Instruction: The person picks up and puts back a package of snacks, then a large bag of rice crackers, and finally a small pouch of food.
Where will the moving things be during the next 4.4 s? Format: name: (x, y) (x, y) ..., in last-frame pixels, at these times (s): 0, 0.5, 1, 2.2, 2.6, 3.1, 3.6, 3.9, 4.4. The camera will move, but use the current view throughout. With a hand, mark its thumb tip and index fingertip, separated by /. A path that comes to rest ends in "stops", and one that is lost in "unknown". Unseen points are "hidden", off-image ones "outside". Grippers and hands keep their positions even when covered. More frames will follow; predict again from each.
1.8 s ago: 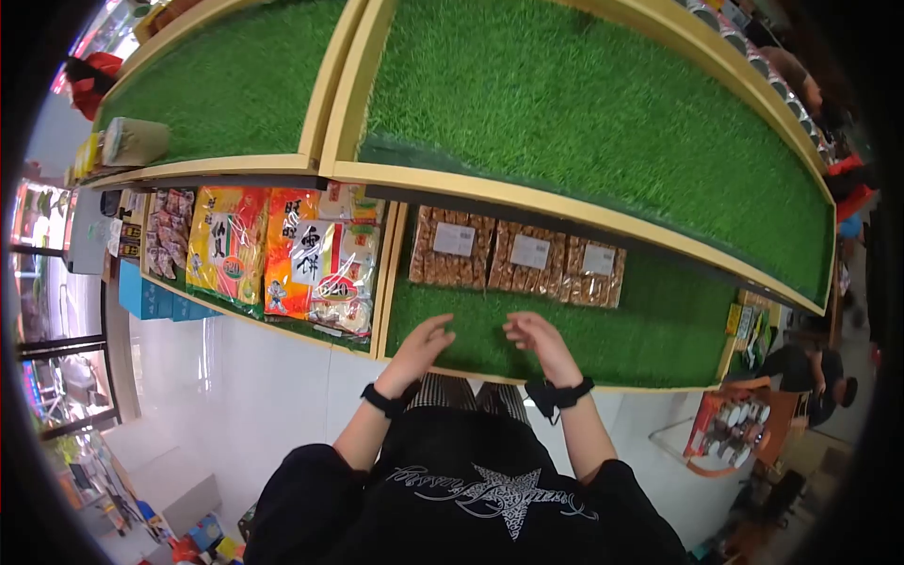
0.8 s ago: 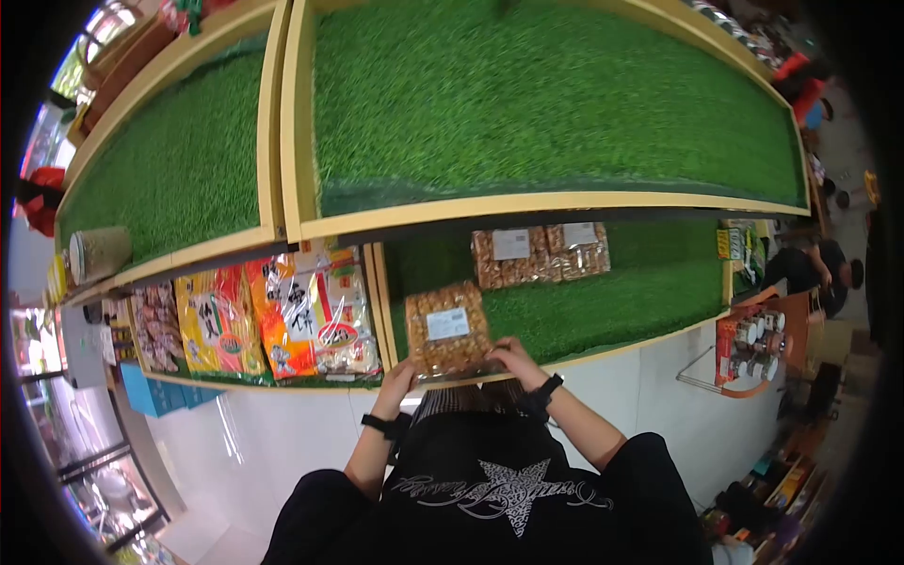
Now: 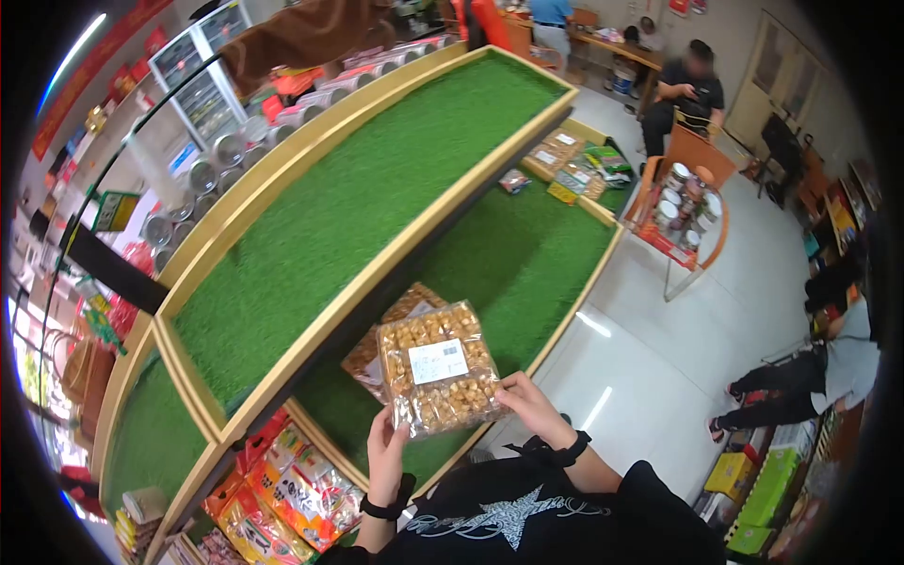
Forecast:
clear package of golden snacks with white label: (438, 367) (684, 326) (715, 294) (680, 165) (692, 152) (668, 143) (643, 127) (628, 124) (590, 124)
left hand: (406, 427)/(396, 407) (638, 380)/(629, 341) (677, 330)/(669, 296) (669, 190)/(653, 172) (688, 177)/(672, 159) (669, 158)/(650, 147) (636, 127)/(617, 122) (628, 128)/(598, 128) (593, 133)/(579, 137)
right hand: (497, 393)/(499, 387) (699, 387)/(701, 373) (725, 358)/(728, 332) (707, 204)/(698, 192) (717, 176)/(705, 169) (689, 159)/(679, 156) (662, 140)/(650, 143) (649, 132)/(637, 138) (607, 128)/(608, 137)

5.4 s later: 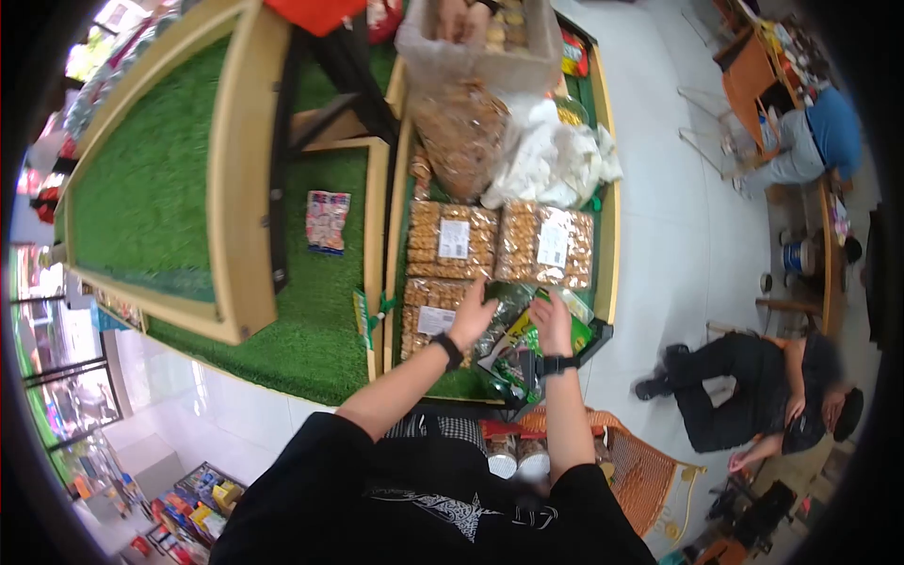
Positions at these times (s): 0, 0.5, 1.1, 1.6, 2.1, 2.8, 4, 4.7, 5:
clear package of golden snacks with white label: (158, 272) (158, 272) (158, 272) (158, 272) (158, 272) (158, 272) (158, 283) (164, 315) (154, 330)
left hand: (494, 302)/(484, 277) (311, 425)/(311, 405) (226, 529)/(221, 519) (213, 526)/(205, 515) (144, 464)/(137, 454) (115, 374)/(111, 359) (157, 302)/(169, 301) (158, 327)/(162, 320) (150, 342)/(156, 336)
right hand: (554, 291)/(547, 291) (430, 392)/(425, 386) (243, 474)/(244, 467) (217, 453)/(219, 451) (143, 374)/(147, 373) (144, 341)/(147, 339) (169, 260)/(174, 259) (174, 332)/(185, 324) (157, 343)/(167, 339)

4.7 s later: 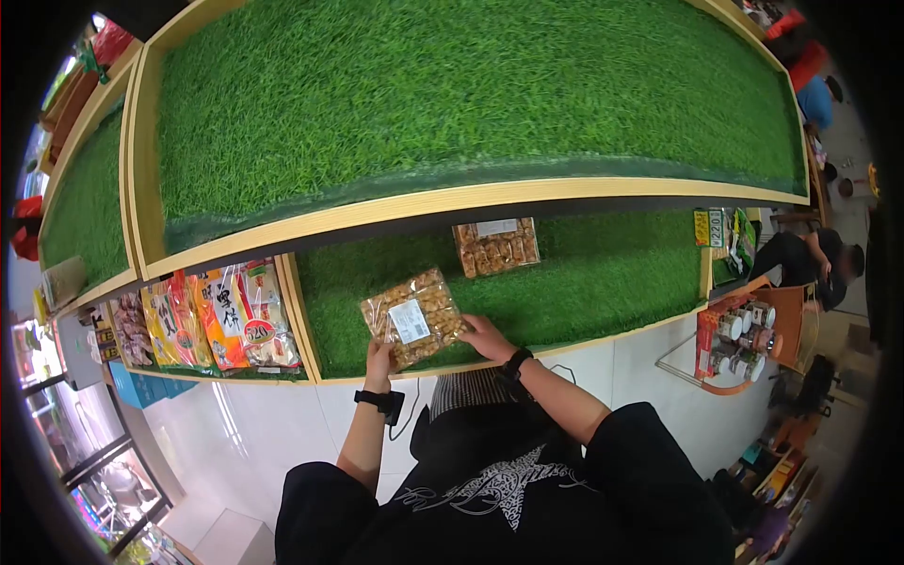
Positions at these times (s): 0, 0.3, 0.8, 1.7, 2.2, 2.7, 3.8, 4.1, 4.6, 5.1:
clear package of golden snacks with white label: (412, 318) (443, 341) (655, 384) (756, 403) (791, 349) (789, 288) (732, 176) (717, 176) (721, 184) (721, 184)
left hand: (392, 345)/(388, 333) (411, 373)/(405, 360) (602, 410)/(593, 384) (737, 402)/(744, 379) (778, 346)/(782, 323) (776, 301)/(774, 278) (729, 186)/(714, 174) (719, 196)/(700, 179) (738, 221)/(725, 213) (711, 299)/(698, 292)
right hand: (459, 333)/(464, 317) (488, 352)/(494, 340) (673, 418)/(683, 386) (741, 440)/(749, 426) (778, 390)/(782, 378) (790, 320)/(791, 304) (745, 195)/(740, 185) (730, 198)/(726, 186) (736, 236)/(731, 232) (754, 260)/(745, 261)

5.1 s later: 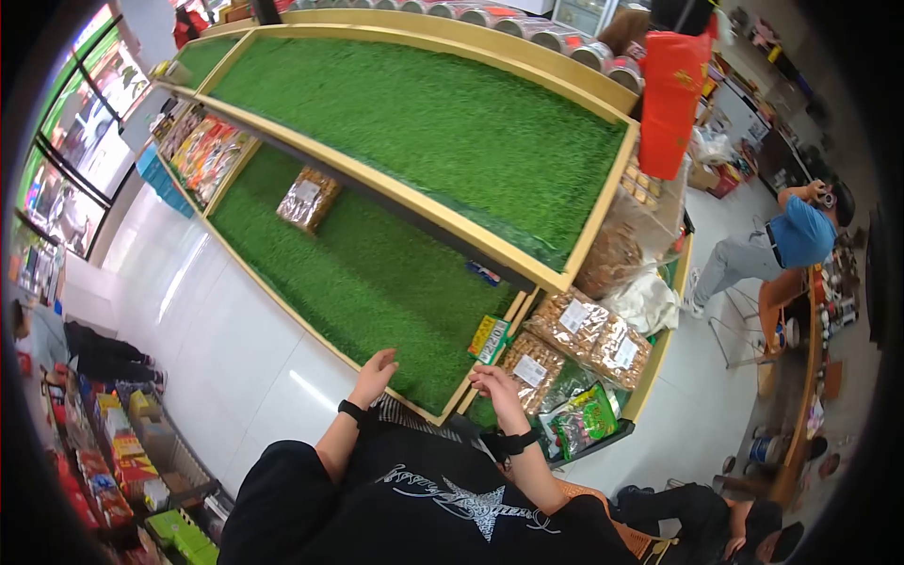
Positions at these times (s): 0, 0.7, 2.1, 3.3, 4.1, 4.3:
clear package of golden snacks with white label: (308, 198) (308, 198) (313, 271) (533, 392) (531, 370) (532, 370)
left hand: (394, 364)/(392, 352) (286, 276)/(289, 268) (289, 291)/(295, 292) (497, 403)/(486, 397) (516, 394)/(512, 373) (515, 392)/(510, 376)
right hand: (484, 374)/(475, 369) (314, 299)/(312, 300) (329, 294)/(335, 297) (540, 440)/(548, 425) (532, 405)/(538, 397) (534, 407)/(543, 401)

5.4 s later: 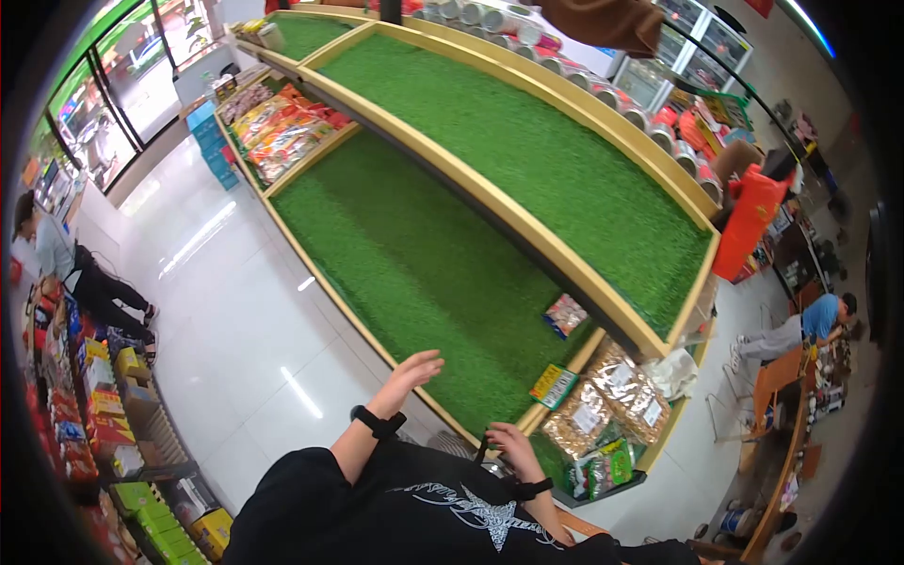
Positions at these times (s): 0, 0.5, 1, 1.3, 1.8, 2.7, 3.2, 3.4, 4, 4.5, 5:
left hand: (433, 368)/(440, 356) (215, 358)/(217, 338) (185, 363)/(183, 348) (166, 303)/(163, 292) (168, 259)/(165, 252) (134, 219)/(134, 213) (145, 189)/(145, 185) (154, 159)/(154, 155) unknown
right hand: (496, 433)/(492, 425) (339, 347)/(336, 340) (270, 303)/(268, 302) (251, 238)/(250, 240) (230, 203)/(228, 211) (198, 182)/(199, 188) (205, 155)/(205, 161) (217, 132)/(217, 136) (250, 122)/(249, 126) (273, 158)/(280, 169) (274, 182)/(284, 184)

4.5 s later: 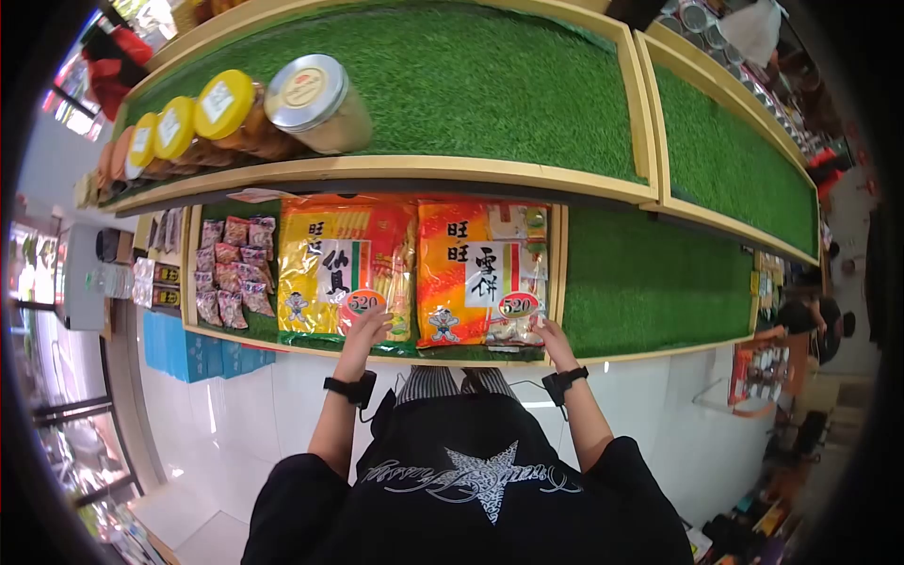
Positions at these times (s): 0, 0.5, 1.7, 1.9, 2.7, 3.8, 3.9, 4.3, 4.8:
large orange bag of rice crackers: (482, 273) (481, 276) (464, 311) (472, 318) (683, 446) (751, 446) (758, 437) (769, 419) (790, 414)
left hand: (377, 318)/(384, 306) (439, 329)/(419, 316) (395, 343)/(398, 333) (390, 347)/(393, 334) (635, 452)/(637, 437) (739, 432)/(740, 423) (747, 421)/(748, 413) (761, 407)/(761, 399) (782, 413)/(781, 405)
right hand: (535, 324)/(538, 321) (526, 338)/(538, 326) (505, 378)/(505, 373) (514, 386)/(517, 382) (653, 513)/(652, 509) (714, 503)/(714, 501) (725, 494)/(724, 493) (744, 473)/(742, 471) (771, 464)/(770, 461)

